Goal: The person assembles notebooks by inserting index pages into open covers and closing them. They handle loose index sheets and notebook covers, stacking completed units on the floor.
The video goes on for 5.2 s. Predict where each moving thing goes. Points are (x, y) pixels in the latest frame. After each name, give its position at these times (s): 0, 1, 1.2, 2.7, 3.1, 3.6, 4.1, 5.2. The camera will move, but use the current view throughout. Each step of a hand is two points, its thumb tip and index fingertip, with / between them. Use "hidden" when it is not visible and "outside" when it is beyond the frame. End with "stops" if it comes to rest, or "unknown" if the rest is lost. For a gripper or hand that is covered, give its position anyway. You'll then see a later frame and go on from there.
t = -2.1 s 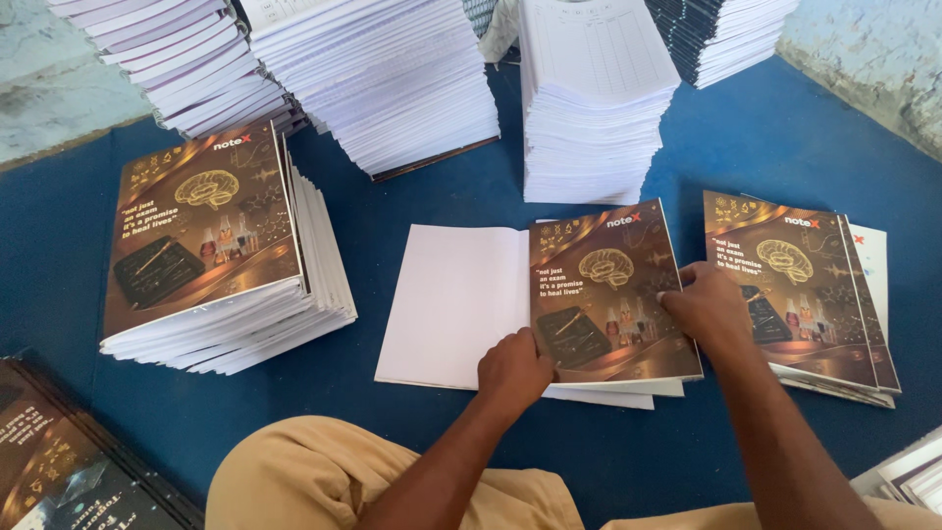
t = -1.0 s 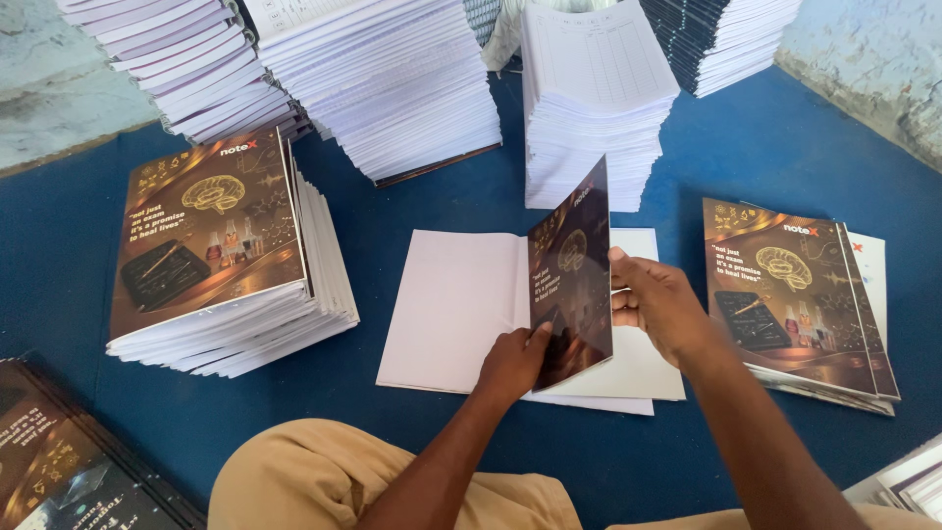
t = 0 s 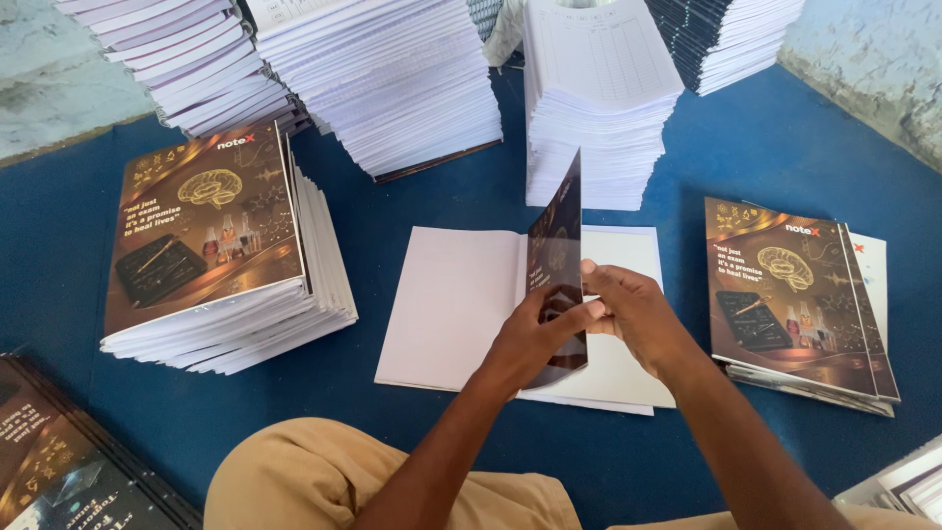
brown noteX notebook cover: (562, 287) (545, 303) (543, 303) (533, 317) (534, 321) stops
left hand: (591, 311)/(571, 302) (502, 290)/(502, 238) (494, 293)/(494, 229) (456, 342)/(435, 316) (485, 351)/(450, 310) (511, 375)/(469, 322) (512, 373)/(470, 321) (502, 331)/(472, 315)
right hand: (590, 266)/(569, 293) (583, 290)/(588, 317) (574, 322)/(599, 339) (593, 371)/(610, 329) (592, 377)/(608, 319) (592, 377)/(606, 324) stops

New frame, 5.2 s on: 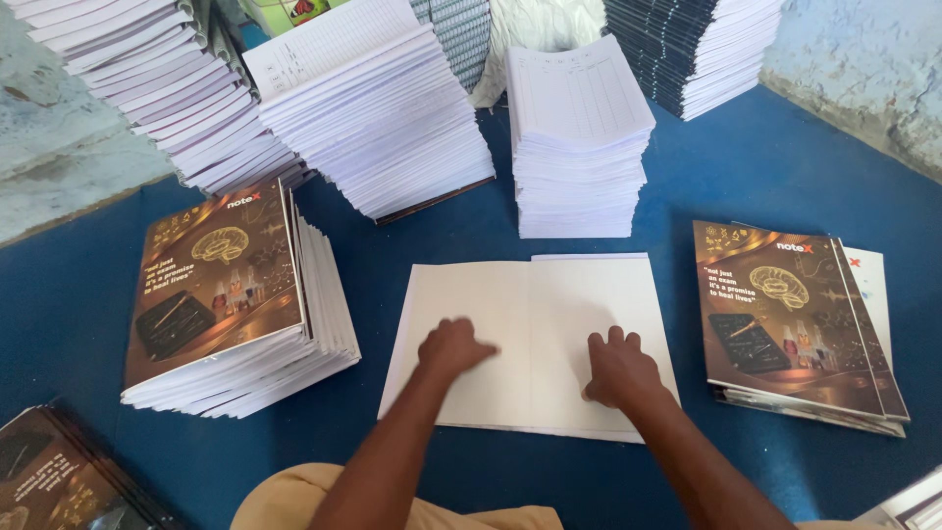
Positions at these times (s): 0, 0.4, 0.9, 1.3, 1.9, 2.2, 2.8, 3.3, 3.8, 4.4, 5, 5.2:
brown noteX notebook cover: (530, 346) (530, 336) (533, 325) (538, 323) (543, 317) (542, 319) (529, 326) (515, 352) (459, 334) (465, 353) stops
bundle of white index pages: (580, 93) (580, 93) (580, 93) (572, 98) (576, 95) (575, 92) (566, 100) (542, 228) (558, 268) (566, 291) (581, 305) (588, 308)
left hand: (497, 354)/(469, 340) (495, 182)/(494, 197) (507, 116)/(502, 116) (510, 112)/(510, 118) (538, 116)/(533, 119) (526, 125)/(528, 122) (515, 185)/(518, 171) (486, 314)/(485, 294) (500, 354)/(499, 333) (508, 371)/(508, 349) (520, 378)/(522, 357) (527, 381)/(527, 361)
right hand: (588, 400)/(596, 347) (590, 397)/(593, 352) (589, 389)/(588, 360) (589, 391)/(587, 361) (586, 390)/(586, 366) (586, 390)/(586, 364) (581, 392)/(585, 364) (575, 402)/(584, 356) (570, 400)/(576, 354) (635, 310)/(623, 320) (614, 337)/(623, 319) (622, 341)/(632, 320)

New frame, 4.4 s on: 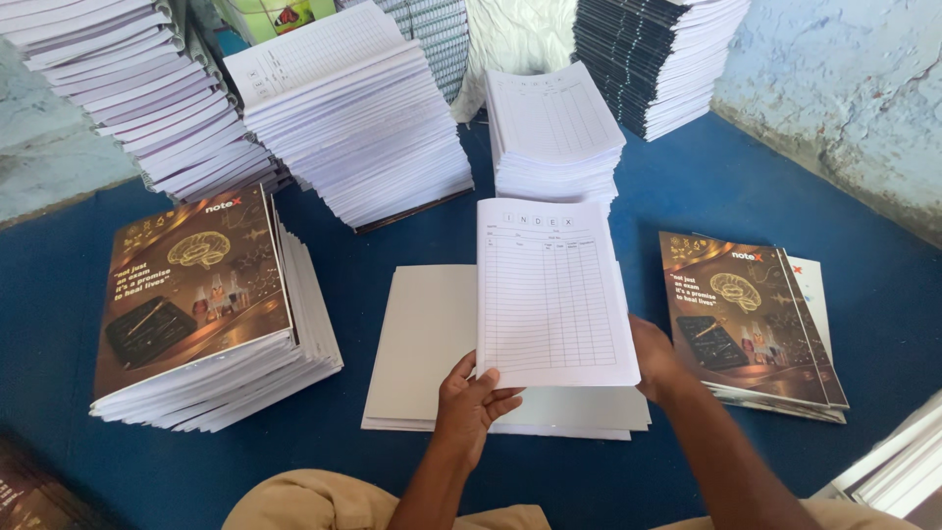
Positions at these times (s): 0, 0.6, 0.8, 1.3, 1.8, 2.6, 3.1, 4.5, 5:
brown noteX notebook cover: (456, 342) (456, 342) (456, 342) (456, 342) (456, 342) (475, 338) (473, 340) (463, 339) (461, 336)
bundle of white index pages: (552, 291) (566, 304) (572, 307) (587, 312) (585, 319) (574, 324) stops
left hand: (496, 369)/(494, 349) (508, 376)/(509, 357) (515, 378)/(513, 360) (527, 387)/(528, 373) (532, 397)/(533, 388) (409, 354)/(396, 342) (423, 372)/(386, 362) (385, 342)/(378, 332) (369, 333)/(390, 320)
right hand: (613, 310)/(601, 320) (596, 334)/(602, 319) (603, 339)/(610, 320) (616, 342)/(622, 321) (616, 351)/(622, 328) (604, 348)/(611, 331) (602, 352)/(606, 335) stops

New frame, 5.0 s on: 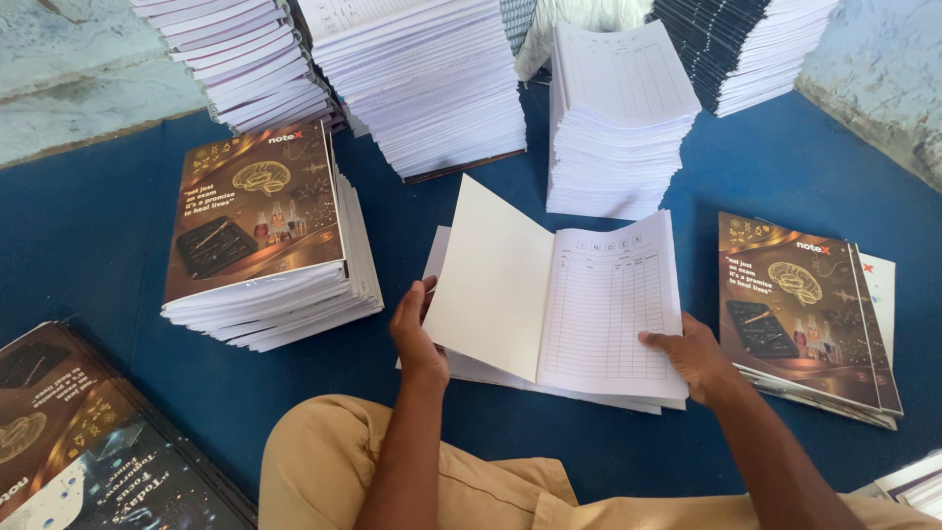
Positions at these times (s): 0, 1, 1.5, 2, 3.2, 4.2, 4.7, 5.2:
brown noteX notebook cover: (515, 291) (515, 286) (519, 281) (555, 277) (602, 291) (613, 316) stops
left hand: (415, 285)/(434, 276) (485, 302)/(509, 311) (464, 285)/(512, 295) (492, 286)/(538, 294) (543, 360)/(550, 317) (548, 375)/(557, 333) (550, 378)/(561, 337) (554, 380)/(562, 340)
right hand: (641, 335)/(648, 320) (639, 332)/(647, 314) (634, 329)/(640, 311) (632, 330)/(636, 315) (652, 325)/(633, 322) (660, 346)/(638, 354) (679, 323)/(643, 353) (648, 351)/(643, 359)

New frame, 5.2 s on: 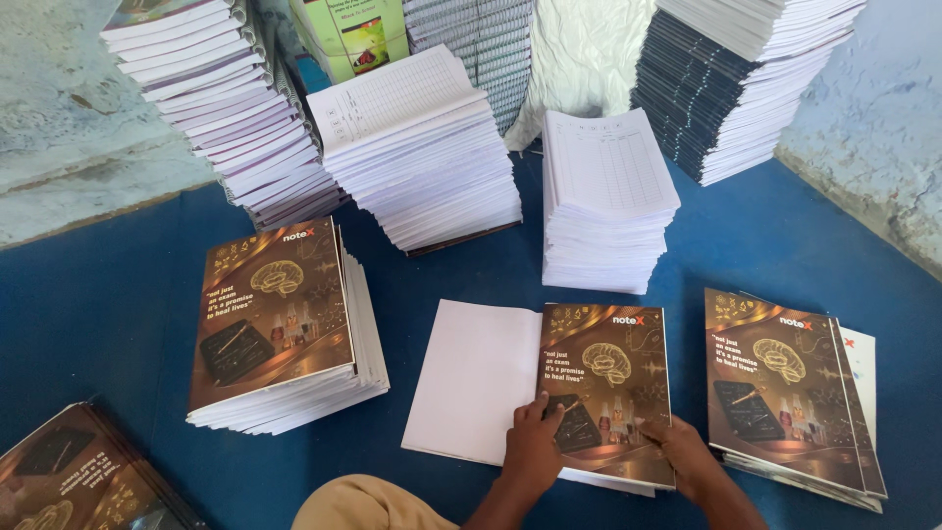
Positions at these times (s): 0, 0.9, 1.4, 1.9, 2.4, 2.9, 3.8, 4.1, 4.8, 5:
brown noteX notebook cover: (605, 393) (604, 388) (603, 387) (604, 390) (604, 390) (599, 387) (589, 390) (589, 391) (583, 390) (575, 381)
left hand: (552, 446)/(559, 407) (545, 472)/(546, 407) (546, 470)/(546, 406) (546, 472)/(547, 408) (545, 430)/(543, 399) (542, 398)/(549, 400) (537, 405)/(547, 403) (536, 406)/(545, 403) (539, 399)/(542, 391) (532, 392)/(536, 379)
right hand: (640, 417)/(635, 422) (643, 423)/(638, 416) (643, 424)/(638, 413) (646, 426)/(641, 413) (648, 424)/(638, 417) (645, 432)/(635, 431) (649, 414)/(641, 406) (672, 387)/(656, 395) (631, 405)/(624, 413) (642, 394)/(623, 406)

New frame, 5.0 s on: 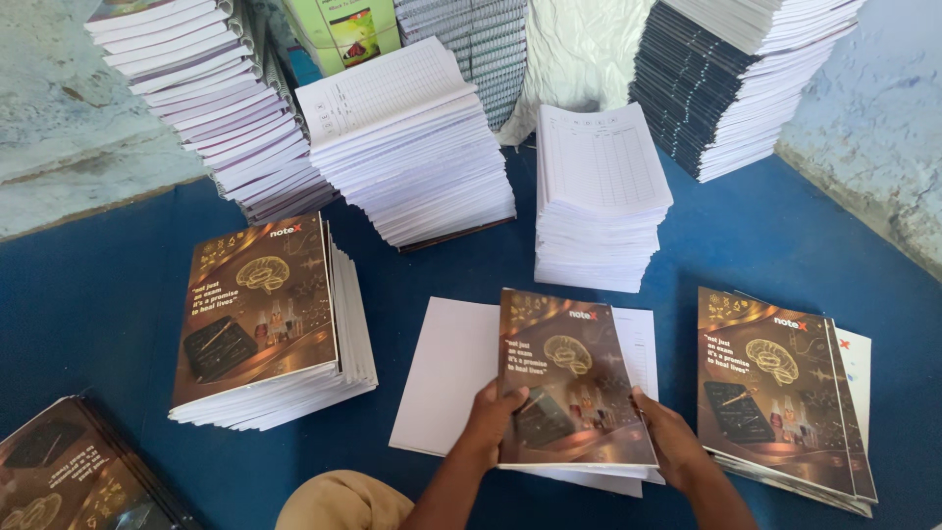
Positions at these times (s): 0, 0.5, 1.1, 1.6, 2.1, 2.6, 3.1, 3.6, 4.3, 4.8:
brown noteX notebook cover: (571, 378) (501, 319) (371, 268) (259, 261) (248, 292) (259, 294) (260, 307) stops
left hand: (526, 389)/(531, 376) (453, 338)/(458, 324) (317, 293)/(320, 287) (205, 284)/(210, 277) (197, 310)/(196, 308) (215, 315)/(205, 317) (220, 326)/(210, 335) (217, 330)/(212, 340) (223, 329)/(216, 336) (224, 330)/(207, 337)

